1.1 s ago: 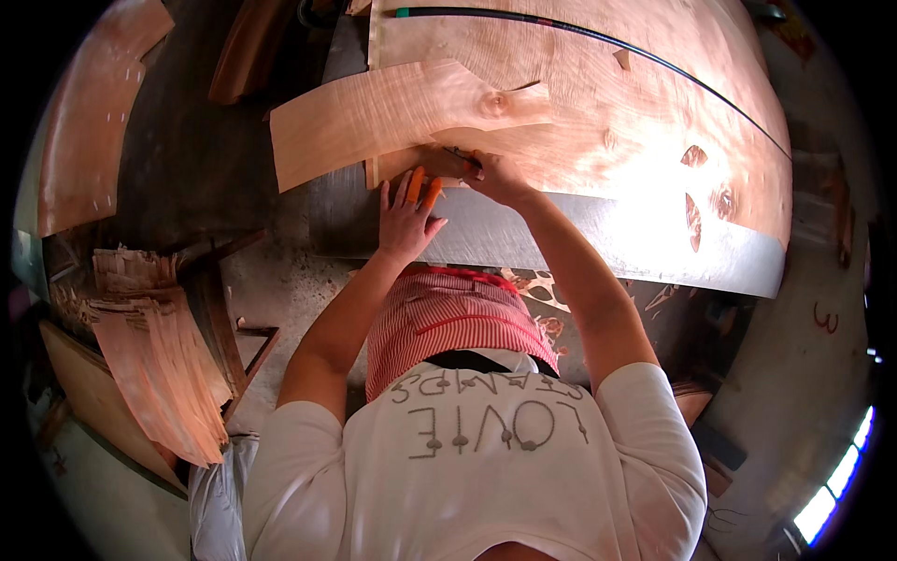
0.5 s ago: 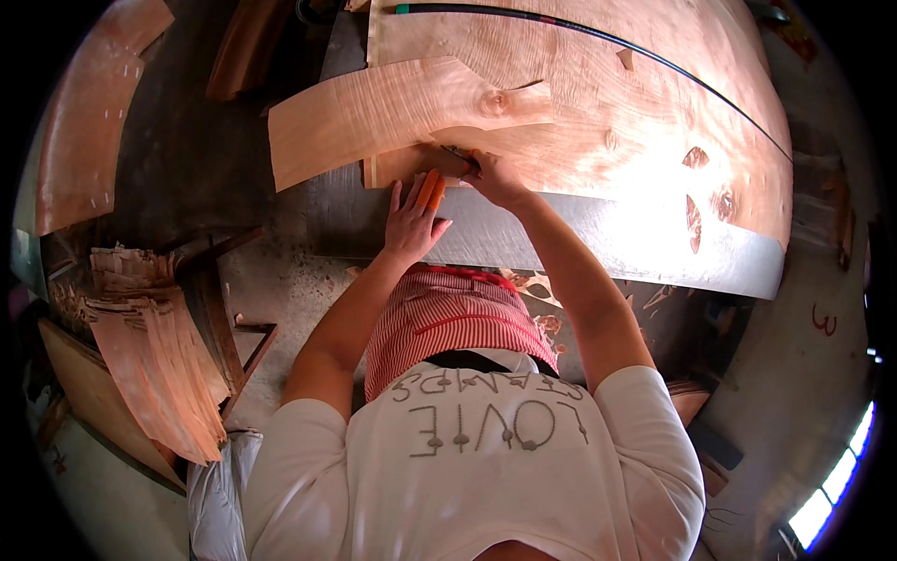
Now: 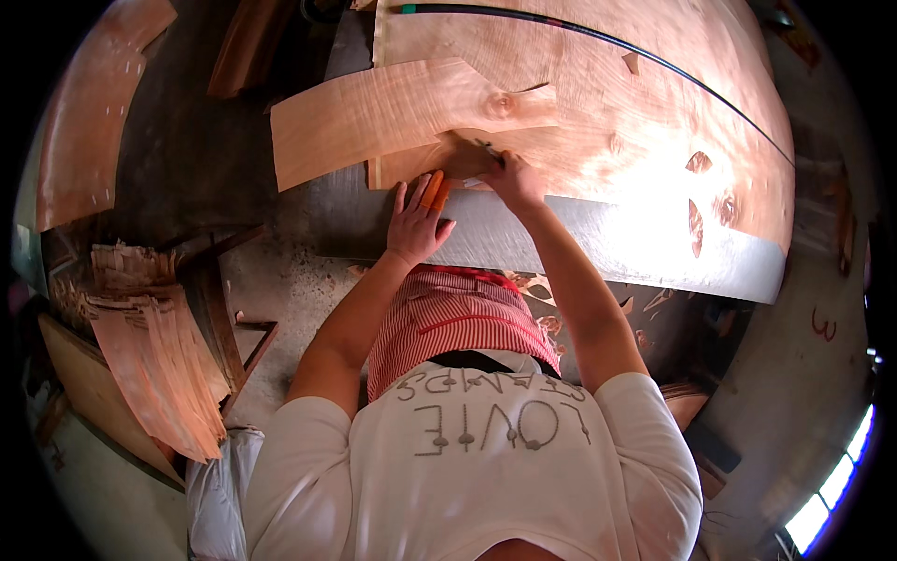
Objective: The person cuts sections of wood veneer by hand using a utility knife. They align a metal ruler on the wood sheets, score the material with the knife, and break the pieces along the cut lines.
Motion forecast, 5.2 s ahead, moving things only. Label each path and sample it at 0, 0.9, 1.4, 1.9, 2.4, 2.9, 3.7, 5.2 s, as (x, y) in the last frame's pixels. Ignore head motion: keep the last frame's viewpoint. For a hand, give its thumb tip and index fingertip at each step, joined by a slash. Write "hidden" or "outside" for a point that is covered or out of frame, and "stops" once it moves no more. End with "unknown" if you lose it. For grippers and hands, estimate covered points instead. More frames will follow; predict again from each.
loose wood veneer strip: (405, 109) (405, 109) (406, 106) (407, 105) (421, 93) (437, 79) (581, 93) (723, 176)
utility knife: (493, 154) (518, 226) (461, 210) (483, 229) (515, 204) (527, 201) (529, 246) (693, 299)
left hand: (452, 223)/(445, 186) (352, 172)/(346, 166) (354, 163)/(343, 126) (354, 166)/(349, 133) (342, 141)/(339, 134) (334, 110)/(331, 101) (457, 113)/(441, 88) (698, 211)/(714, 195)
right hand: (484, 175)/(501, 164) (516, 240)/(522, 220) (482, 234)/(481, 228) (497, 250)/(495, 236) (521, 226)/(525, 219) (527, 220)/(534, 197) (538, 261)/(529, 244) (691, 309)/(692, 298)

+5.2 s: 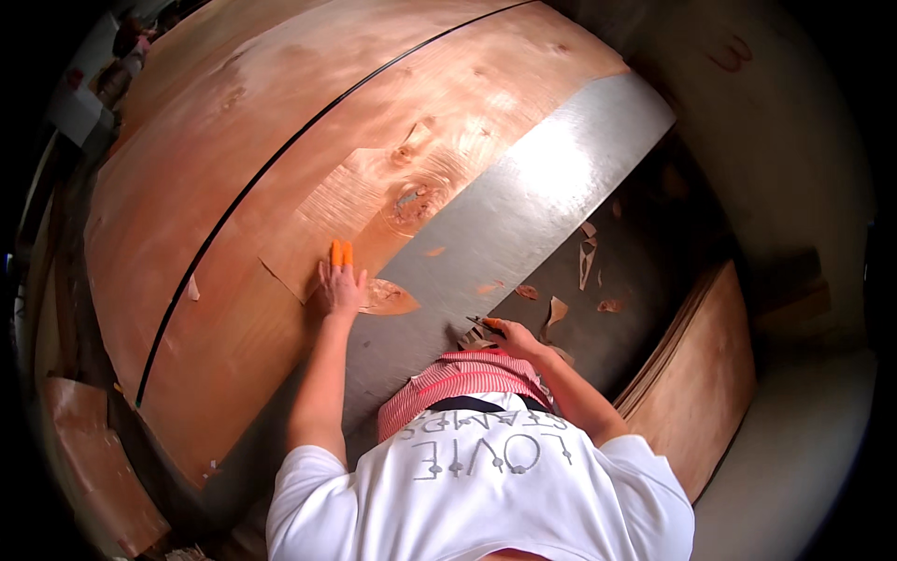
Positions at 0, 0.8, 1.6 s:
loose wood veneer strip: (353, 201) (338, 221) (350, 207)
utility knife: (485, 324) (521, 313) (509, 305)
left hand: (362, 273)/(346, 245) (400, 282)/(372, 256) (332, 254)/(328, 236)
right hand: (491, 337)/(485, 322) (527, 323)/(520, 308) (513, 320)/(507, 304)

